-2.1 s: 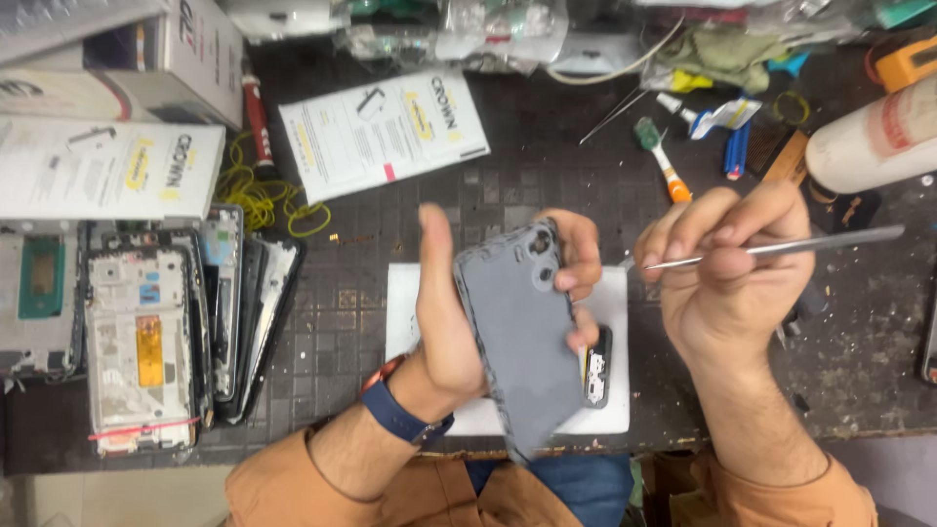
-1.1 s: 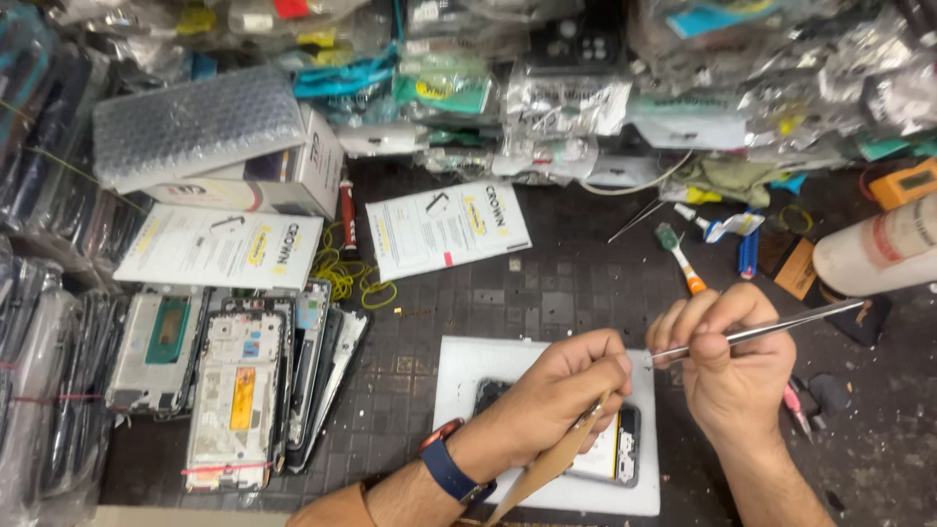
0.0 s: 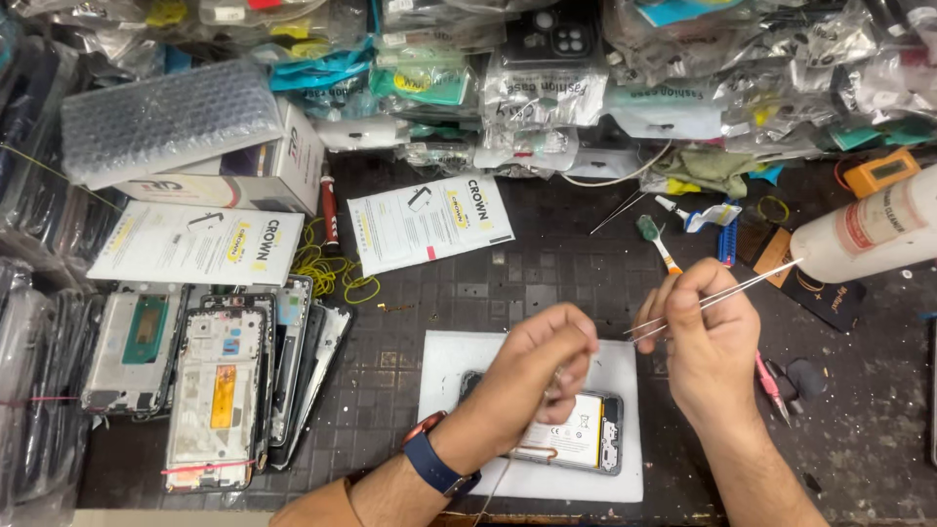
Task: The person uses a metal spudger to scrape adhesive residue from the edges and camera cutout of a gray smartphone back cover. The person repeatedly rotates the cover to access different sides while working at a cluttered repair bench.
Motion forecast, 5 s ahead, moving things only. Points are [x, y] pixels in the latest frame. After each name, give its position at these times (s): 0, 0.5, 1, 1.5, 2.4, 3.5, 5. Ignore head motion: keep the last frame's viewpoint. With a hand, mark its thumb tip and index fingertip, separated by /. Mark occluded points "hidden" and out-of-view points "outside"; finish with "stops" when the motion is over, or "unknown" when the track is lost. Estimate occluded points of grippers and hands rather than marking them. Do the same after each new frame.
gray smartphone back cover: [515, 451] [497, 408] [488, 399] [638, 236] [491, 281] [495, 284] [501, 292]
long metal tweezers (spudger): [714, 299] [620, 326] [565, 396] [659, 303] [667, 344] [618, 389] [625, 392]
left hand: [585, 333]/[587, 348] [504, 271]/[516, 272] [445, 263]/[474, 270] [457, 268]/[419, 231] [437, 273]/[515, 219] [441, 279]/[551, 259] [453, 291]/[555, 271]
right hand: [681, 296]/[676, 310] [605, 318]/[603, 374] [546, 433]/[535, 411] [646, 327]/[606, 310] [653, 363]/[648, 345] [582, 394]/[607, 378] [576, 397]/[593, 380]

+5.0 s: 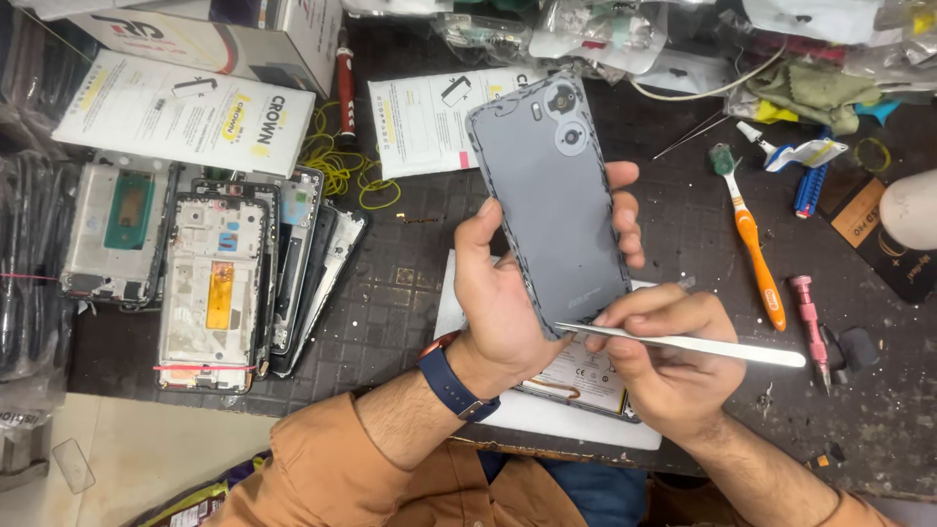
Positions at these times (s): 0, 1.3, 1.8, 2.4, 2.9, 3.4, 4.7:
long metal tweezers (spudger): [681, 343] [665, 372] [676, 358] [688, 362] [668, 396] [687, 385] [665, 397]
right hand: [618, 341]/[641, 324] [595, 358]/[622, 349] [605, 351]/[632, 339] [615, 351]/[643, 338] [585, 359]/[625, 356] [602, 364]/[637, 350] [574, 360]/[612, 357]

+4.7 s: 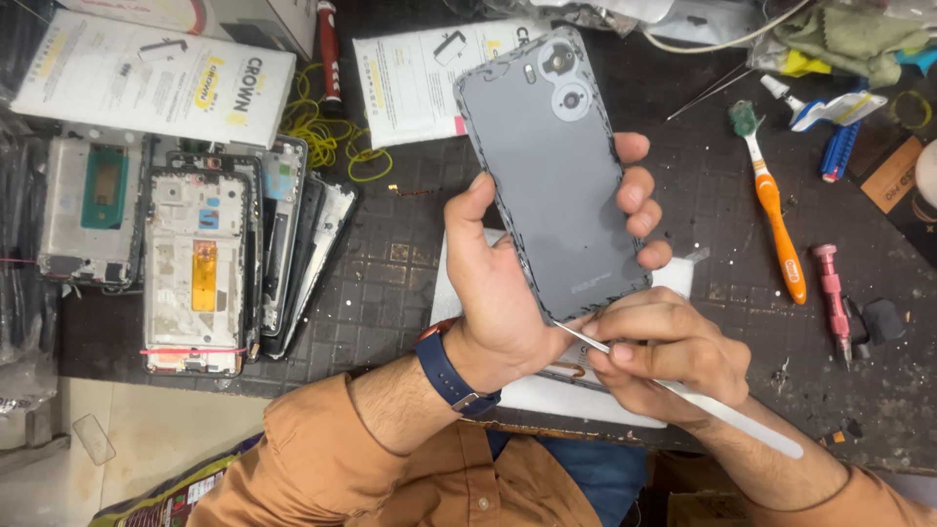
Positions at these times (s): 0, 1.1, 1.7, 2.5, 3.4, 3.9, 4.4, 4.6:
gray smartphone back cover: [553, 176] [549, 177] [547, 179] [555, 185] [710, 291] [730, 382] [733, 332] [744, 334]
long metal tweezers (spudger): [679, 388] [690, 396] [695, 391] [769, 356] outside outside [850, 224] [851, 228]
left hand: [478, 167]/[634, 162] [472, 168]/[631, 159] [481, 183]/[625, 183] [485, 180]/[633, 180] [640, 225]/[768, 323] [688, 305]/[742, 430] [684, 273]/[737, 337] [670, 244]/[692, 264]
right hand: [581, 345]/[623, 345] [592, 368]/[629, 346] [600, 360]/[633, 342] [674, 337]/[706, 313] [934, 211]/[874, 220] outside/[912, 249] [811, 328]/[773, 242] [814, 316]/[774, 222]

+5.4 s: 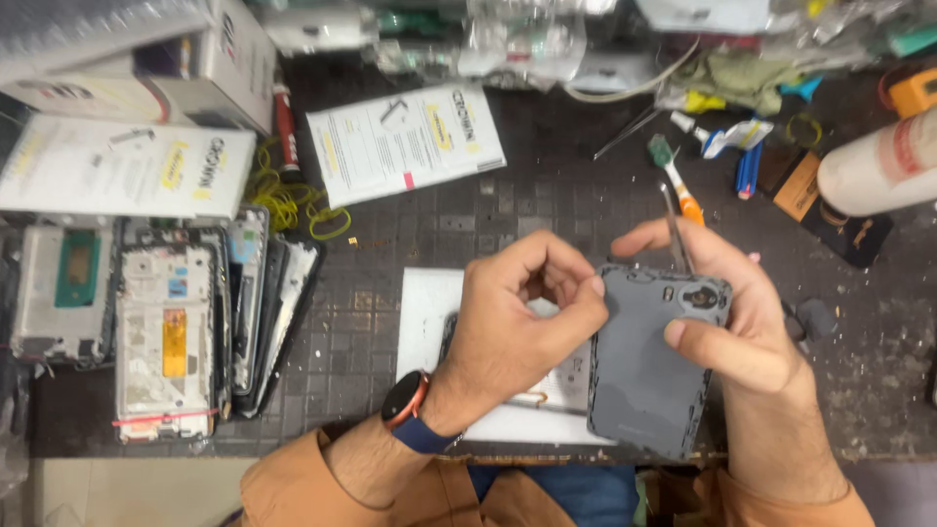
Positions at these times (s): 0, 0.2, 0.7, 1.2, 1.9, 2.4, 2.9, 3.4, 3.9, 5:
gray smartphone back cover: [654, 359] [660, 364] [660, 360] [663, 346] [658, 356] [656, 359] [654, 363] [667, 346] [657, 342] [640, 345]
long metal tweezers (spudger): [682, 249] [685, 251] [690, 246] [704, 226] [686, 244] [677, 246] [677, 248] [705, 223] [694, 227] [684, 226]
left hand: [599, 291]/[589, 288] [605, 296]/[588, 296] [604, 296]/[581, 299] [603, 273]/[601, 272] [599, 296]/[581, 302] [599, 303]/[575, 302] [601, 301]/[576, 300] [596, 269]/[583, 270] [596, 272]/[591, 264] [590, 277]/[567, 277]
right hand: [693, 344]/[635, 249] [693, 340]/[636, 254] [694, 330]/[649, 256] [698, 323]/[664, 254] [690, 331]/[647, 261] [684, 331]/[639, 253] [678, 328]/[637, 255] [698, 321]/[667, 254] [691, 318]/[651, 244] [658, 310]/[645, 247]

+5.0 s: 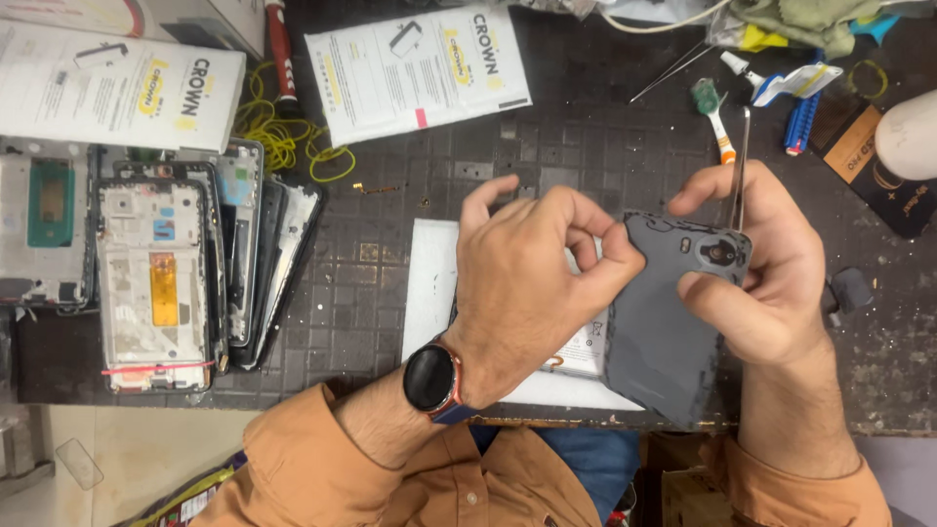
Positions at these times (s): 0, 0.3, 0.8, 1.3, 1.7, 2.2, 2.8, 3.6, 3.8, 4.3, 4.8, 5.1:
gray smartphone back cover: [672, 319] [659, 311] [707, 297] [695, 315] [678, 314] [668, 312] [642, 322] [693, 310] [703, 305] [705, 310] [679, 306] [668, 308]
long metal tweezers (spudger): [739, 187] [746, 179] [836, 157] [791, 196] [751, 203] [742, 182] [719, 192] [821, 166] [844, 157] [839, 165] [792, 185] [770, 192]
left hand: [626, 243]/[600, 241] [617, 233]/[593, 239] [565, 242]/[561, 278] [648, 236]/[637, 221] [634, 234]/[627, 226] [616, 230]/[603, 229] [611, 223]/[589, 237] [615, 218]/[619, 234] [619, 215]/[637, 218] [631, 230]/[639, 204] [634, 227]/[628, 221] [630, 231]/[622, 222]
right hand: [696, 282]/[690, 211] [697, 275]/[697, 205] [750, 272]/[752, 199] [734, 295]/[723, 227] [712, 291]/[692, 225] [695, 271]/[685, 211] [669, 276]/[667, 215] [737, 282]/[743, 208] [746, 280]/[752, 209] [750, 286]/[756, 206] [721, 290]/[720, 216] [708, 288]/[708, 212]

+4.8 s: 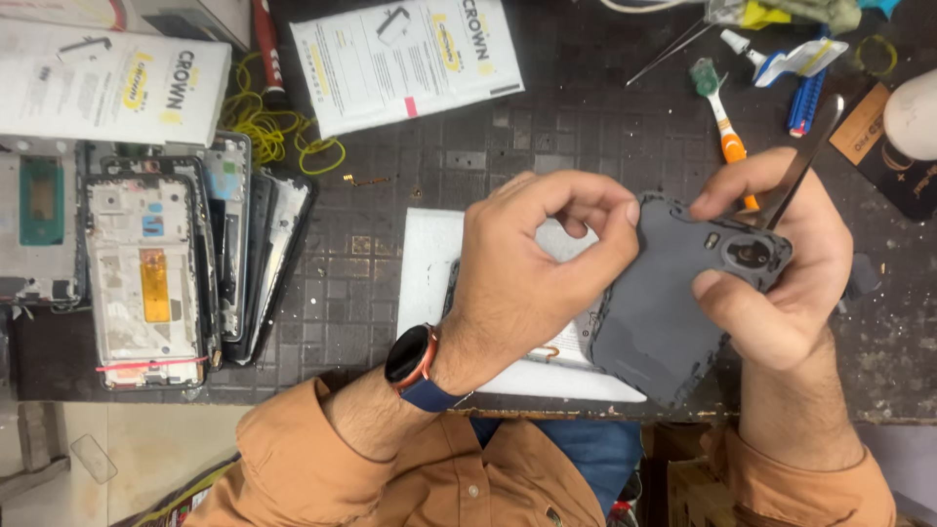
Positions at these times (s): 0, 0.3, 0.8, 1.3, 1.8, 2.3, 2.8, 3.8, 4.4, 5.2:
gray smartphone back cover: [678, 299] [666, 300] [665, 296] [689, 283] [681, 295] [622, 258] [641, 228] [630, 240] stops
long metal tweezers (spudger): [795, 173] [772, 180] [774, 162] [829, 140] [791, 148] [857, 143] [799, 170] [805, 199] [770, 208] [776, 210]
left hand: [631, 218]/[624, 212] [626, 222]/[619, 212] [616, 223]/[606, 219] [616, 248]/[602, 251] [660, 252]/[629, 252] [604, 182]/[583, 228] [627, 222]/[591, 231] [634, 243]/[614, 208] [640, 237]/[613, 212] [641, 247]/[617, 218]
right hand: [721, 282]/[721, 206] [707, 279]/[708, 202] [707, 268]/[713, 198] [735, 248]/[750, 170] [737, 277]/[724, 181] [767, 177]/[762, 173] [713, 184]/[721, 169] [725, 189]/[720, 200] [712, 194]/[721, 216] [722, 195]/[719, 208]

